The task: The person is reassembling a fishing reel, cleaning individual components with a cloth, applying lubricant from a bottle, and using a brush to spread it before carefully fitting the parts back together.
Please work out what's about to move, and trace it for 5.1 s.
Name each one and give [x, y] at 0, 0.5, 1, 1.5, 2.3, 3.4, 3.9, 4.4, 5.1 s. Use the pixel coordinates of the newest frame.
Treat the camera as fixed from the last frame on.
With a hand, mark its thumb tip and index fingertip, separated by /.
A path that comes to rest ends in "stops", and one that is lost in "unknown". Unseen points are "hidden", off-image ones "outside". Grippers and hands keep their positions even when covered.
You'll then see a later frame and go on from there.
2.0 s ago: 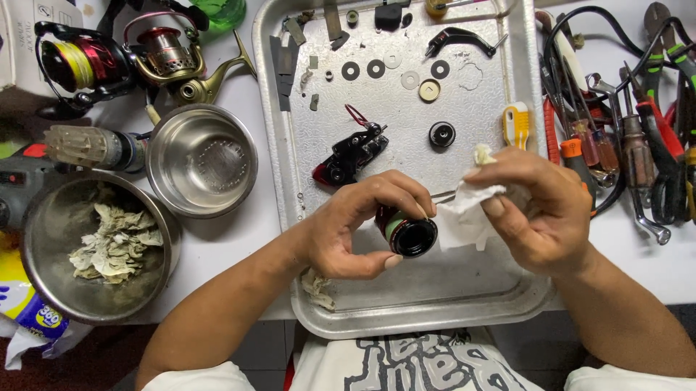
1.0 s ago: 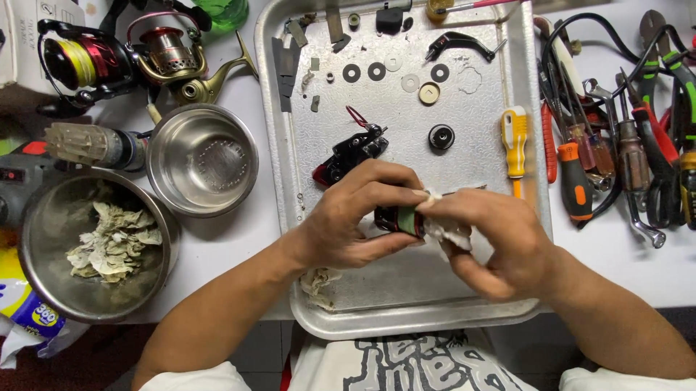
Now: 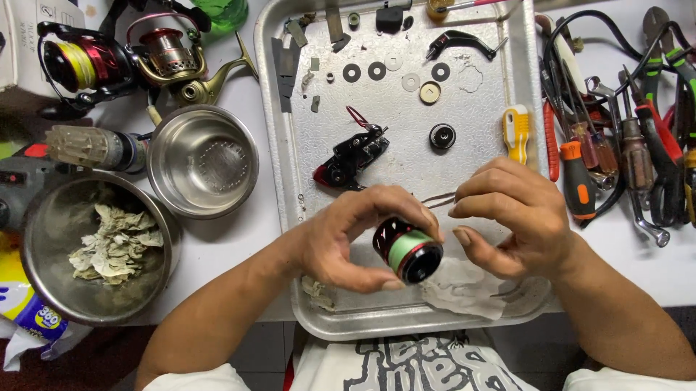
black and red reel spool with green line: [408, 250] [416, 241] [409, 246] [406, 241] [411, 243] [409, 234] [408, 227] [404, 223] [404, 222]
white tissue: [462, 290] [462, 290] [462, 290] [462, 290] [462, 290] [462, 290] [462, 290] [430, 289] [445, 222]
left hand: [397, 284]/[425, 224] [410, 265]/[434, 214] [413, 259]/[434, 205] [407, 245]/[428, 196] [393, 265]/[422, 202] [412, 259]/[428, 190] [411, 253]/[416, 188] [405, 249]/[410, 185] [407, 245]/[414, 178]
right hand: [454, 230]/[456, 212] [474, 234]/[470, 211] [447, 283]/[433, 250] [459, 279]/[438, 252] [473, 228]/[456, 199] [449, 272]/[431, 256] [487, 250]/[484, 218] [434, 291]/[442, 286] [449, 241]/[442, 222]

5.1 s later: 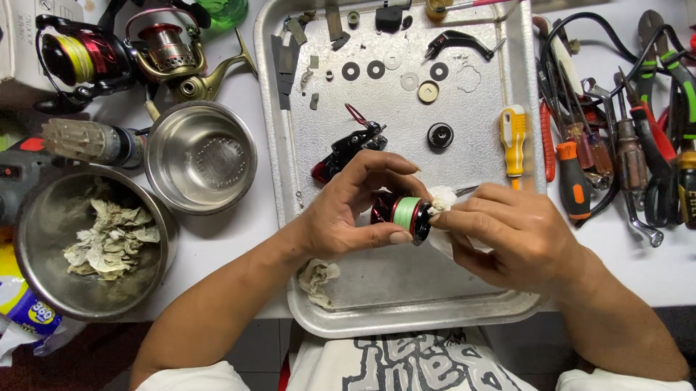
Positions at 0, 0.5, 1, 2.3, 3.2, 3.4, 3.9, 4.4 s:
black and red reel spool with green line: [402, 215] [401, 217] [404, 211] [405, 217] [408, 225] [411, 232] [455, 218] [455, 224]
white tissue: [444, 215] [446, 235] [446, 234] [448, 262] [482, 243] stops
left hand: [405, 239]/[413, 172] [406, 241]/[414, 172] [405, 231]/[409, 170] [399, 242]/[408, 177] [403, 222]/[411, 158] [411, 230]/[414, 155] [252, 187]/[184, 86] [247, 202]/[185, 92]
right hand: [447, 236]/[440, 217] [445, 249]/[441, 222] [437, 245]/[438, 227] [446, 248]/[438, 220] [434, 249]/[454, 186] [420, 255]/[424, 199] [454, 238]/[468, 192] [457, 247]/[465, 203]

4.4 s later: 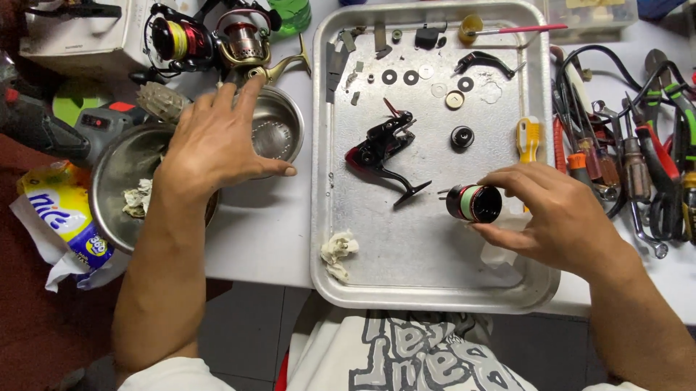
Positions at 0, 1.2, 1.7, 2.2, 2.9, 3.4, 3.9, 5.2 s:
black and red reel spool with green line: [474, 203] [464, 232] [482, 206] [417, 204] stops
small steel bowl: [261, 130] [371, 209] [425, 203] [419, 202] stops
plastic bottle of green liquid: [289, 14] [289, 14] [289, 14] [289, 14] [289, 14] [347, 19] [450, 29] [518, 197]
blue bottle cap: hidden hidden hidden hidden hidden hidden outside [505, 180]
black and red reel body: [380, 147] [371, 110] stops
metal tweezers: [444, 194] [465, 184] [490, 169] stops
left hand: [293, 171]/[259, 74] [380, 281]/[410, 166] [429, 269]/[464, 161] [399, 205]/[405, 157] [359, 132]/[347, 132] [337, 113]/[331, 120] [324, 114]/[317, 85] [547, 207]/[475, 186]
right hand: [474, 229]/[485, 188] [464, 256]/[453, 212] [473, 238]/[492, 184] [414, 232]/[430, 182] outside unknown

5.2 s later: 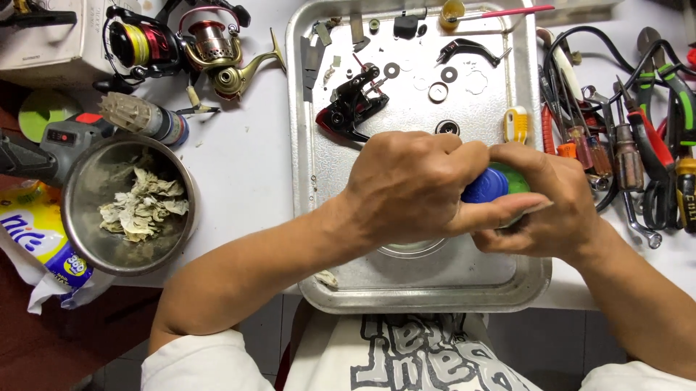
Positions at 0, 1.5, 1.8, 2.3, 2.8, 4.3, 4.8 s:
plastic bottle of green liquid: [506, 193] [465, 210] [464, 212] [464, 211] [460, 212] [474, 179] [475, 156]
blue bottle cap: [485, 186] [356, 156] [356, 157] [355, 158] [354, 159] [395, 159] [424, 140]
left hand: [529, 216]/[455, 191] [368, 167]/[368, 148] [368, 169]/[368, 150] [369, 170]/[367, 150] [366, 170]/[367, 150] [414, 185]/[412, 139] [447, 165]/[439, 123]
right hand: [475, 217]/[496, 152] [448, 239]/[450, 174] [450, 236]/[448, 175] [456, 242]/[446, 174] [456, 241]/[445, 173] [444, 219]/[449, 135] [434, 174]/[469, 99]

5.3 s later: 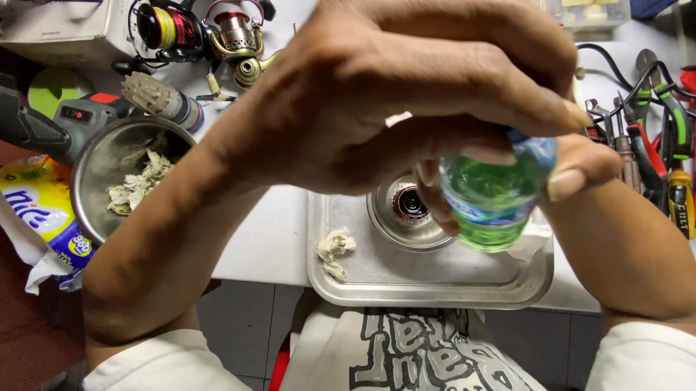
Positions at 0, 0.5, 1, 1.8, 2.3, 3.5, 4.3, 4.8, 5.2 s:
plastic bottle of green liquid: [495, 187] [272, 102] [239, 90] stops
blue bottle cap: [524, 137] [242, 35] [206, 56] stops
left hand: [495, 139]/[519, 119] [275, 57]/[273, 45] [223, 59]/[214, 38] [420, 204]/[425, 161] [402, 181]/[399, 155] [354, 121]/[349, 138] [372, 108]/[356, 108] [367, 107]/[349, 103] [363, 106]/[351, 100]
right hand: [508, 192]/[439, 138] [486, 132]/[454, 66] [506, 174]/[503, 133] [569, 105]/[586, 97] unknown

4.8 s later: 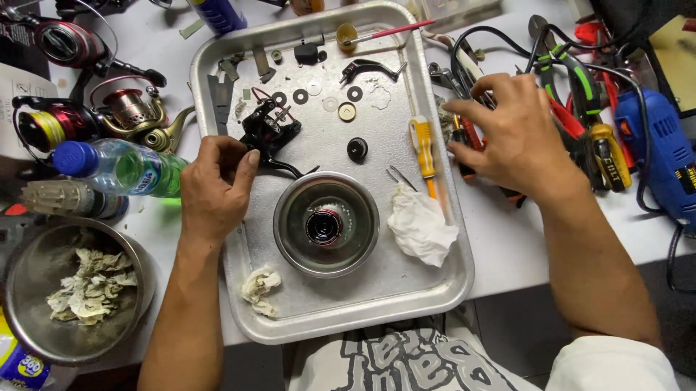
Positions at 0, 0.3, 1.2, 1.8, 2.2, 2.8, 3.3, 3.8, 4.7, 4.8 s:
small soiled greenish tissue scrap: hidden hidden hidden [552, 32] [452, 86] [433, 92] [446, 78] stops
left hand: [256, 154]/[241, 152] [252, 154]/[241, 150] [203, 177]/[242, 171] [211, 189]/[252, 180] [224, 178]/[255, 173] [227, 158]/[247, 166] [237, 160]/[249, 162] [238, 162]/[246, 164] [19, 315]/[127, 247] outside/[106, 270]
right hand: [453, 148]/[453, 107] [448, 148]/[455, 139] [470, 143]/[468, 138] [569, 64]/[556, 43] [432, 142]/[450, 92] [398, 180]/[422, 108] [509, 137]/[525, 88] [512, 117]/[523, 82] stops

